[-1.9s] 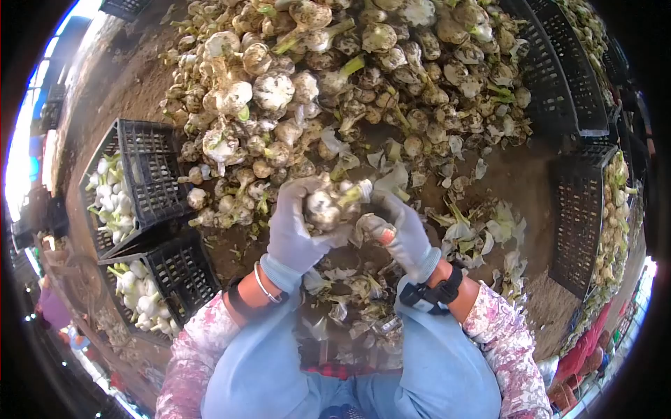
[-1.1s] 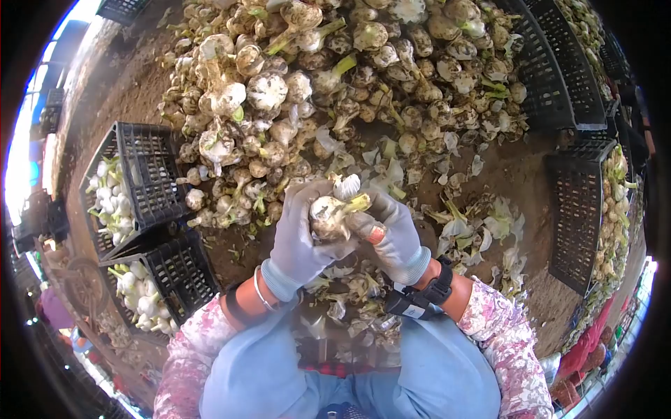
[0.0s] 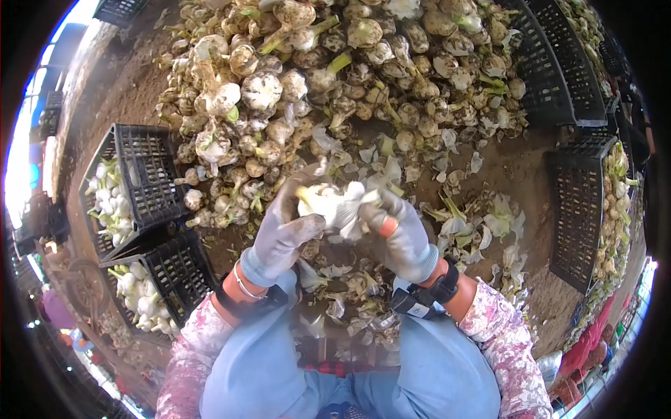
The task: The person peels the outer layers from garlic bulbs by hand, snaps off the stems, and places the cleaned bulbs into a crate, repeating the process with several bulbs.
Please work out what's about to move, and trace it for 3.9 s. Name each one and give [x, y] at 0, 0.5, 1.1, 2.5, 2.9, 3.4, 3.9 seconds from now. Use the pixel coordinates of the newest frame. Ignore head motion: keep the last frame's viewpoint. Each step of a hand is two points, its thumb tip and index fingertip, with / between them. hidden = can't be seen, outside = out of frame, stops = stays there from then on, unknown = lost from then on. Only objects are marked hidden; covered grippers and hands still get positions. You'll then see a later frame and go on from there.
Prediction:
garlic bulb with short stem: [326, 205] [311, 224] [326, 224] [326, 232] [299, 219] [299, 224] [289, 217]
left hand: [323, 220]/[324, 179] [299, 239]/[318, 192] [333, 245]/[328, 198] [318, 243]/[315, 213] [291, 209]/[300, 189] [270, 191]/[301, 189] [267, 181]/[291, 189]
right hand: [360, 214]/[350, 211] [393, 198]/[380, 203] [345, 240]/[341, 215] [357, 236]/[361, 219] [346, 213]/[345, 220] [329, 217]/[330, 214] [322, 241]/[316, 224]

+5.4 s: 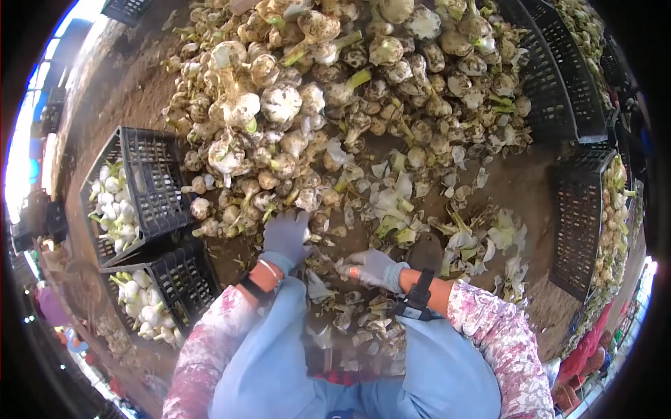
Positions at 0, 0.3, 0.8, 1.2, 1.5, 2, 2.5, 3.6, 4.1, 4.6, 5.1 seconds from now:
garlic bulb with long pale stem: hidden [336, 231] [344, 236] [335, 241] [334, 230] [333, 213] [314, 228] [318, 240] [236, 211] hidden hidden
left hand: [310, 249]/[302, 215] [343, 252]/[326, 203] [357, 254]/[338, 205] [336, 248]/[342, 216] [308, 208]/[350, 214] [324, 265]/[313, 193] [307, 226]/[310, 210] [305, 215]/[320, 213] [206, 186]/[223, 183] [231, 201]/[223, 182] [281, 212]/[287, 201]
right hand: [338, 270]/[344, 270] [353, 229]/[348, 218] [362, 227]/[355, 219] [359, 242]/[361, 231] [366, 234]/[367, 216] [377, 225]/[367, 211] [394, 209]/[382, 215] [349, 242]/[352, 233] [366, 215]/[356, 197] [372, 283]/[369, 274] [351, 206]/[336, 196]

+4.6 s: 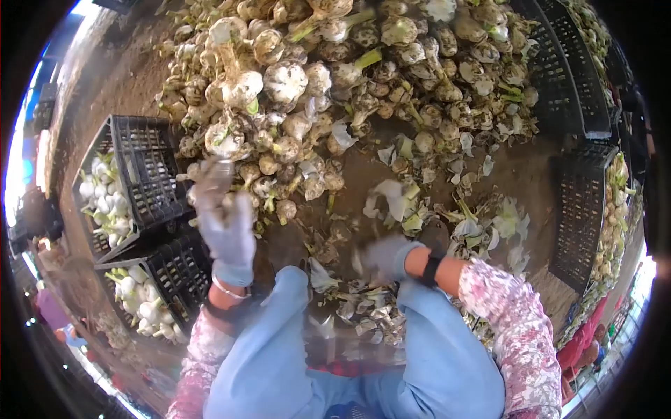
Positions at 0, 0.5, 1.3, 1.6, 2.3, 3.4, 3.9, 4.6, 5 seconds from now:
garlic bulb with green stem: [332, 180] [340, 179] [341, 198] [323, 204] [345, 217] [336, 223] [343, 226] [341, 221] [340, 220]
left hand: [231, 190]/[223, 168] [287, 201]/[293, 189] [330, 221]/[317, 184] [337, 220]/[313, 184] [350, 232]/[339, 193] [331, 224]/[327, 203] [346, 241]/[336, 220] [336, 228]/[333, 209] [336, 226]/[329, 210]
right hand: [378, 272]/[375, 263] [357, 193]/[341, 181] [358, 195]/[342, 187] [357, 200]/[351, 194] [361, 217]/[356, 213] [370, 219]/[376, 198] [360, 226]/[353, 215] [351, 204]/[343, 203] [352, 213]/[347, 201]

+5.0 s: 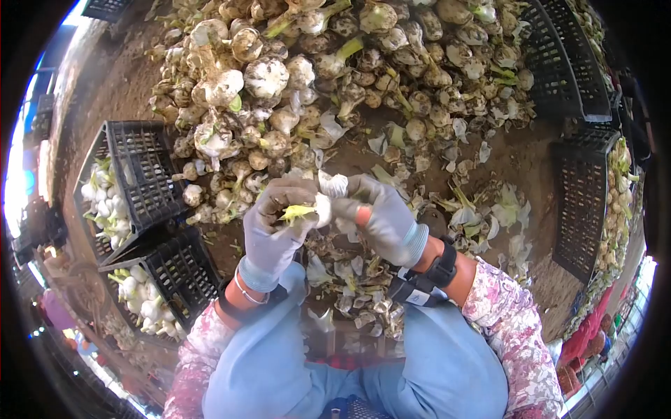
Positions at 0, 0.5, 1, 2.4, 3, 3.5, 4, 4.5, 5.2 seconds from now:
garlic bulb with green stem: [317, 211] [316, 205] [291, 203] [271, 219] [258, 220] hidden hidden hidden hidden
garlic bulb with green stem: hidden hidden hidden hidden hidden hidden [309, 208] [318, 214] [327, 194]
left hand: [315, 217]/[309, 201] [311, 213]/[310, 196] [262, 189]/[279, 176] [243, 187]/[281, 183] [229, 193]/[253, 176] [91, 226]/[92, 217] [323, 230]/[302, 180] [332, 234]/[316, 187] [292, 185]/[316, 177]
right hand: [333, 204]/[330, 192] [333, 203]/[329, 188] [344, 236]/[350, 220] [289, 237]/[296, 209] [292, 239]/[271, 208] [337, 246]/[321, 227] [329, 211]/[318, 204] [328, 207]/[324, 201] [345, 207]/[341, 199]

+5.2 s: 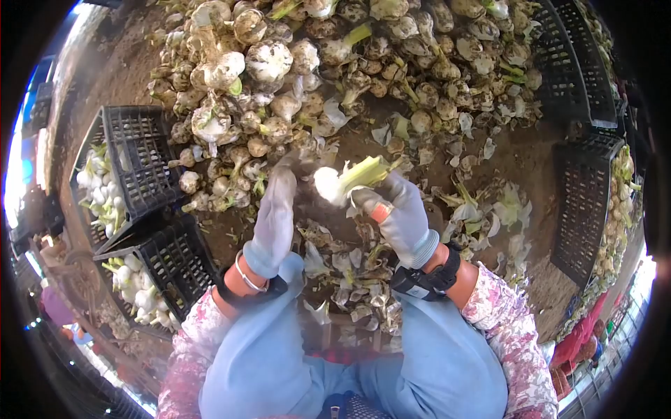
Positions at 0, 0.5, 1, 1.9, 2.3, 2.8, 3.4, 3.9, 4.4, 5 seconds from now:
garlic bulb with green stem: [330, 184] [324, 194] [303, 202] [323, 212] [300, 200] [306, 202] [294, 201] [294, 203] [300, 198] [294, 208]
left hand: [293, 174]/[318, 165] [326, 204]/[328, 191] [284, 196]/[291, 162] [316, 207]/[320, 195] [293, 181]/[307, 170] [287, 173]/[303, 163] [261, 165]/[293, 167] [259, 165]/[282, 182] [276, 175]/[295, 172] [273, 184]/[288, 180]
right hand: [348, 199]/[344, 190] [365, 214]/[345, 202] [366, 218]/[373, 195] [343, 207]/[347, 195] [343, 222]/[341, 200] [332, 209]/[331, 190] [335, 218]/[343, 204] [334, 210]/[343, 201] [313, 218]/[327, 199] [310, 224]/[321, 206]

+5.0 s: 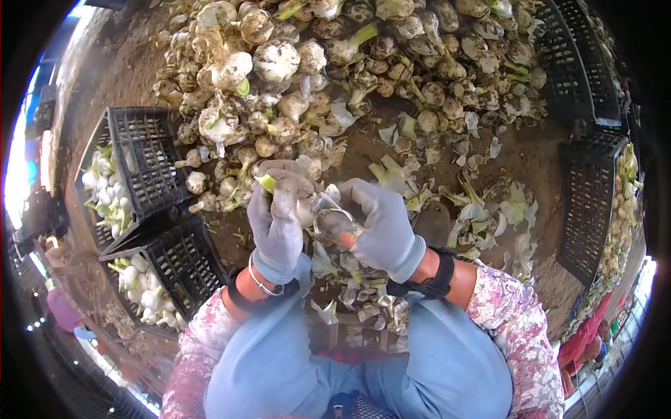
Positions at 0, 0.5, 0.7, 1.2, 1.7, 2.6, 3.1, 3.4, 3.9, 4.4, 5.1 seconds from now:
garlic bulb with green stem: [304, 207] [288, 208] [312, 197] [312, 204] [309, 205] [341, 196] [319, 188] [303, 188] hidden hidden hidden
left hand: [283, 183]/[298, 179] [245, 157]/[279, 184] [293, 168]/[307, 179] [284, 186]/[304, 172] [276, 180]/[305, 176] [307, 150]/[329, 171] [286, 152]/[319, 159] [280, 156]/[302, 166] [96, 217]/[126, 165] [355, 256]/[359, 214] [322, 211]/[322, 209]
right hand: [320, 223]/[331, 205] [332, 241]/[344, 220] [318, 230]/[331, 203] [319, 207]/[324, 189] [334, 208]/[321, 190] [353, 144]/[356, 135] [335, 215]/[325, 194] [331, 212]/[319, 193] [339, 208]/[335, 189] [356, 232]/[305, 220] [390, 240]/[320, 216]

